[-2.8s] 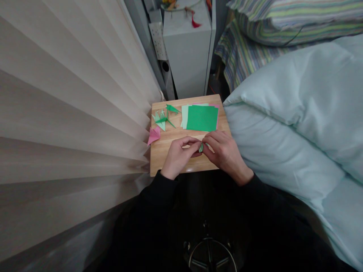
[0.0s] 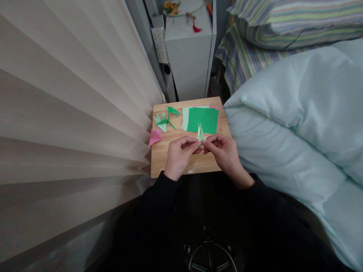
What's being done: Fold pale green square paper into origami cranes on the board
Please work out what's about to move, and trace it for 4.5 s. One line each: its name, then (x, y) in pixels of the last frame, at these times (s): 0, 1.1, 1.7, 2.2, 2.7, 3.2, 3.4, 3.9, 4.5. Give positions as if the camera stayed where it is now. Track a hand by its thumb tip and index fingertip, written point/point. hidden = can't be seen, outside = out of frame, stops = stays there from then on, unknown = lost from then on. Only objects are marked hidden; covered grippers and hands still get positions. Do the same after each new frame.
pale green origami crane: (201, 136) (203, 136) (204, 136) (203, 135) (204, 137) (208, 138) (205, 139) (206, 145) (201, 136)
left hand: (204, 142)/(200, 143) (205, 143)/(201, 141) (209, 143)/(203, 149) (205, 143)/(199, 149) (206, 144)/(198, 151) (212, 147)/(205, 148) (208, 143)/(201, 150) (210, 148)/(201, 154) (204, 141)/(202, 142)
right hand: (200, 141)/(206, 145) (202, 139)/(205, 143) (202, 140)/(206, 147) (201, 140)/(204, 145) (204, 137)/(205, 144) (202, 140)/(211, 148) (200, 142)/(206, 148) (207, 135)/(210, 141) (204, 139)/(205, 139)

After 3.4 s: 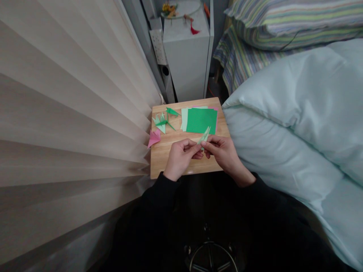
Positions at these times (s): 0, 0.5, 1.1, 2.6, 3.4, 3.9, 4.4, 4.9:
pale green origami crane: (204, 139) (204, 146) (200, 137) (201, 141) (201, 141) (203, 148) (204, 155) (206, 156)
left hand: (206, 143)/(200, 150) (208, 148)/(200, 155) (203, 142)/(201, 142) (206, 148)/(203, 137) (202, 145)/(200, 140) (207, 150)/(205, 147) (213, 158)/(209, 155) (210, 158)/(207, 161)
right hand: (199, 142)/(205, 149) (206, 136)/(209, 142) (202, 139)/(204, 139) (203, 144)/(201, 143) (200, 143)/(202, 144) (205, 140)/(203, 146) (200, 143)/(203, 149) (206, 139)/(207, 141)

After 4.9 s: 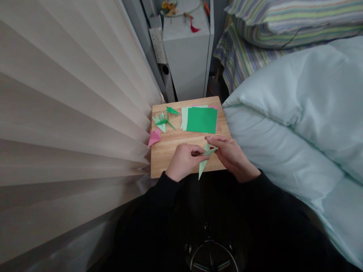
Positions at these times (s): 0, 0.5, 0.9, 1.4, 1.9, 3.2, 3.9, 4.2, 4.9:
pale green origami crane: (206, 155) (200, 150) (204, 154) (204, 156) (201, 156) (197, 155) (199, 155) (196, 158) (195, 160)
left hand: (210, 157)/(208, 160) (207, 147)/(203, 152) (204, 151)/(203, 153) (208, 156)/(204, 159) (205, 150)/(202, 154) (203, 148)/(201, 152) (206, 145)/(201, 150) (205, 146)/(200, 148) (206, 150)/(202, 153)
right hand: (206, 138)/(208, 140) (201, 140)/(202, 142) (199, 146)/(203, 148) (204, 139)/(208, 144) (199, 144)/(207, 148) (199, 145)/(204, 149) (198, 145)/(203, 144) (201, 144)/(206, 144) (202, 148)/(209, 146)

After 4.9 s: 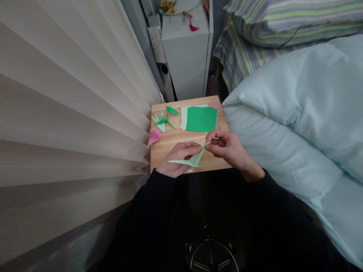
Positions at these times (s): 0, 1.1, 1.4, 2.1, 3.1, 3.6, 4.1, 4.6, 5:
pale green origami crane: (195, 159) (193, 156) (192, 153) (196, 138) (196, 139) (197, 139) (197, 144) (199, 147) (197, 150)
left hand: (205, 149)/(201, 152) (202, 143)/(199, 147) (199, 139)/(197, 143) (201, 141)/(201, 142) (201, 142)/(201, 144) (200, 141)/(201, 143) (204, 143)/(201, 143) (205, 142)/(202, 143) (202, 139)/(198, 139)
right hand: (202, 148)/(209, 145) (203, 146)/(198, 146) (201, 149)/(193, 142) (200, 142)/(205, 146) (201, 143)/(204, 146) (200, 144)/(204, 149) (201, 143)/(206, 150) (201, 142)/(206, 149) (197, 147)/(202, 146)

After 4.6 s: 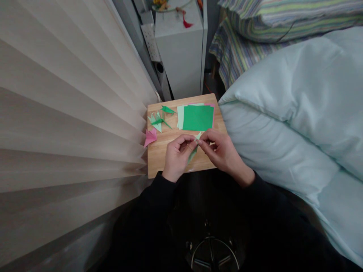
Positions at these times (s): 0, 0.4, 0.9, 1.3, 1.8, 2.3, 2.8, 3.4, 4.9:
left hand: (200, 141)/(197, 142) (197, 138)/(193, 139) (196, 139)/(195, 140) (196, 139)/(197, 140) (196, 140)/(196, 139) (197, 140)/(195, 139) (197, 140)/(195, 139) (198, 140)/(196, 139) (187, 136)/(186, 135)
right hand: (196, 142)/(202, 148) (192, 146)/(197, 145) (194, 143)/(199, 143) (196, 141)/(201, 142) (198, 141)/(201, 142) (195, 143)/(198, 144) (195, 140)/(199, 144) (197, 137)/(200, 141) (191, 146)/(196, 148)

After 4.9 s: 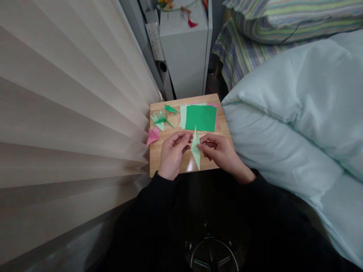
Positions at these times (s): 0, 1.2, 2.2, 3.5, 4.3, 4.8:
pale green origami crane: (196, 147) (196, 136) (197, 135) (199, 140) (198, 147) (188, 148)
left hand: (191, 135)/(190, 135) (202, 144)/(194, 145) (199, 139)/(193, 142) (206, 147)/(202, 148) (204, 151)/(198, 145) (189, 151)/(189, 148)
right hand: (195, 145)/(200, 148) (198, 142)/(201, 138) (198, 141)/(203, 137) (199, 145)/(198, 139) (195, 150)/(194, 133) (185, 150)/(189, 151)

